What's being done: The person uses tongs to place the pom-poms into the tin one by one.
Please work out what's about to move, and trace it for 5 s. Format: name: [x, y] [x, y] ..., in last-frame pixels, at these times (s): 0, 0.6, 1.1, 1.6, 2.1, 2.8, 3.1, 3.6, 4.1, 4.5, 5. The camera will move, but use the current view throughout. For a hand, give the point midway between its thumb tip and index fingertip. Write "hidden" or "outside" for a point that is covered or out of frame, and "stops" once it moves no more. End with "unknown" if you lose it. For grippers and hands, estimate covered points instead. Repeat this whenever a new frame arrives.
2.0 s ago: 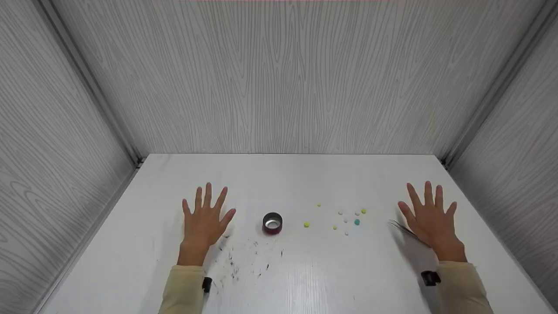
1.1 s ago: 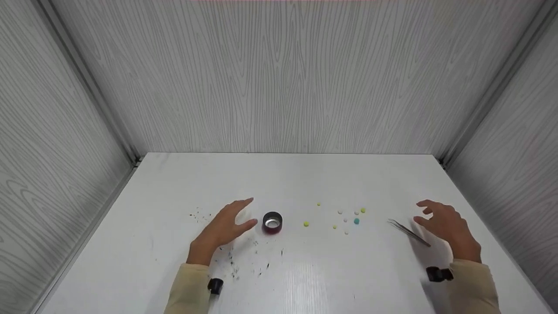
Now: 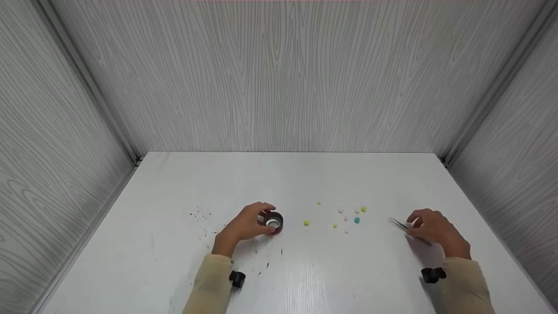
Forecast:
metal tweezers: [406, 229] [405, 228] [405, 219] [390, 208] [367, 207] [356, 208] [357, 208] [355, 207] [343, 206] [330, 208] [314, 209]
small cream pom-pom: [340, 211] [340, 211] [340, 211] [340, 211] [340, 211] [340, 211] [340, 211] [338, 210] [326, 209] [314, 210] [298, 214]
right hand: [405, 224] [402, 224] [401, 217] [385, 206] [360, 203] [351, 203] [351, 205] [349, 203] [337, 203] [324, 203] [309, 205]

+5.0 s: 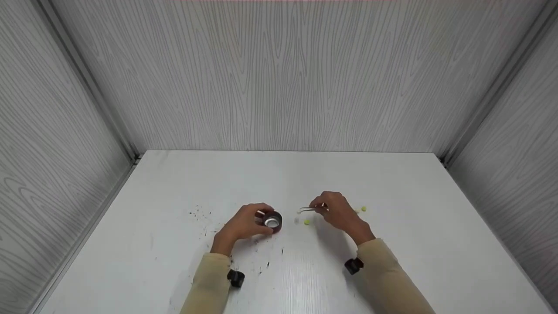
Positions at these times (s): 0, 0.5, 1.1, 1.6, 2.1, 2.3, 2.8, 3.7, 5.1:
metal tweezers: [315, 208] [303, 211] [294, 214] [298, 213] [309, 211] [314, 212] [322, 214] [322, 217] [308, 211]
small cream pom-pom: [298, 213] [287, 215] [278, 218] [273, 223] stops
large yellow pom-pom: [307, 222] [307, 222] [307, 222] [307, 222] [307, 222] [307, 222] [307, 222] [307, 222] [292, 216]
right hand: [309, 204] [297, 206] [289, 209] [293, 208] [303, 207] [307, 207] [315, 210] [316, 214] [303, 207]

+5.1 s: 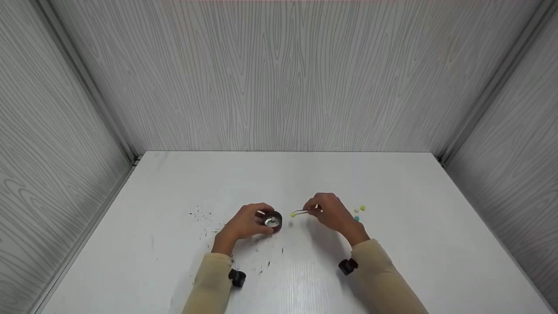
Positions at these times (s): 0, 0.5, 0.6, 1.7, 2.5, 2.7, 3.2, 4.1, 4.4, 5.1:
metal tweezers: [308, 211] [301, 211] [300, 210] [293, 213] [304, 209] [308, 208] [317, 207] [331, 204] stops
large yellow pom-pom: [292, 215] [285, 215] [285, 215] [279, 218] [275, 221] stops
right hand: [303, 207] [295, 206] [295, 206] [288, 208] [298, 204] [302, 204] [312, 203] [326, 201] [323, 199] [325, 196]

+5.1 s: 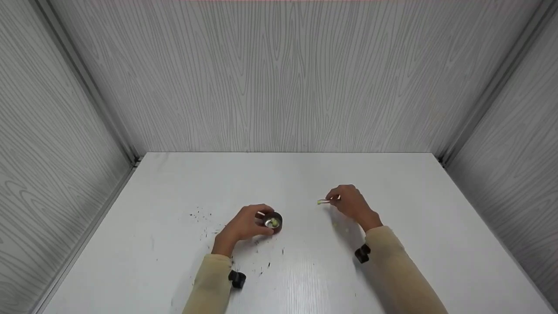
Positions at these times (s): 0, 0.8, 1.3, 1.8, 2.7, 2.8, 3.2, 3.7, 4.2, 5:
metal tweezers: [332, 201] [333, 200] [332, 200] [335, 201] [338, 202] [338, 201] [337, 202] [335, 202] [319, 205] [297, 211]
small yellow pom-pom: [319, 203] [319, 203] [319, 203] [322, 204] [324, 204] [324, 204] [323, 205] [321, 206] [305, 208] [282, 213]
right hand: [325, 196] [327, 196] [327, 197] [329, 197] [333, 197] [334, 198] [333, 198] [331, 198] [313, 201] [291, 206]

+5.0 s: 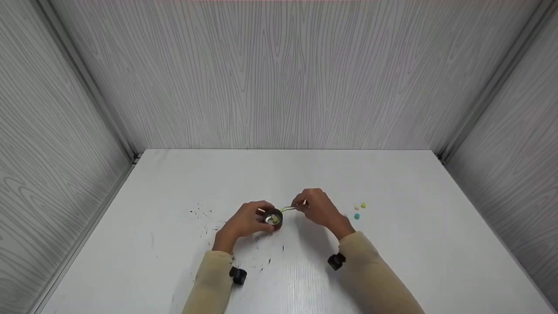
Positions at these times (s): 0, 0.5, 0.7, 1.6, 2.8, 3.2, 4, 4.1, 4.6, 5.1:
metal tweezers: [296, 208] [295, 208] [296, 207] [316, 202] [349, 201] [358, 202] [369, 204] [371, 204] stops
right hand: [291, 203] [290, 204] [291, 203] [311, 199] [344, 197] [352, 199] [363, 200] [363, 200] [366, 201] [368, 202]

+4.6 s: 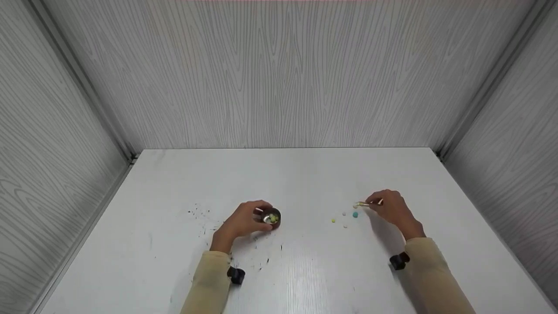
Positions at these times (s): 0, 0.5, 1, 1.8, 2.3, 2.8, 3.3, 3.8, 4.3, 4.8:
metal tweezers: [371, 203] [372, 204] [373, 204] [370, 202] [361, 199] [345, 198] [331, 200] [319, 201] [310, 203] [302, 206]
small cream pom-pom: [355, 206] [357, 207] [357, 207] [353, 206] [343, 202] [328, 200] [314, 202] [302, 204] [294, 208] [286, 210]
right hand: [365, 199] [366, 200] [367, 200] [365, 199] [355, 195] [340, 194] [326, 196] [314, 197] [305, 199] [298, 201]

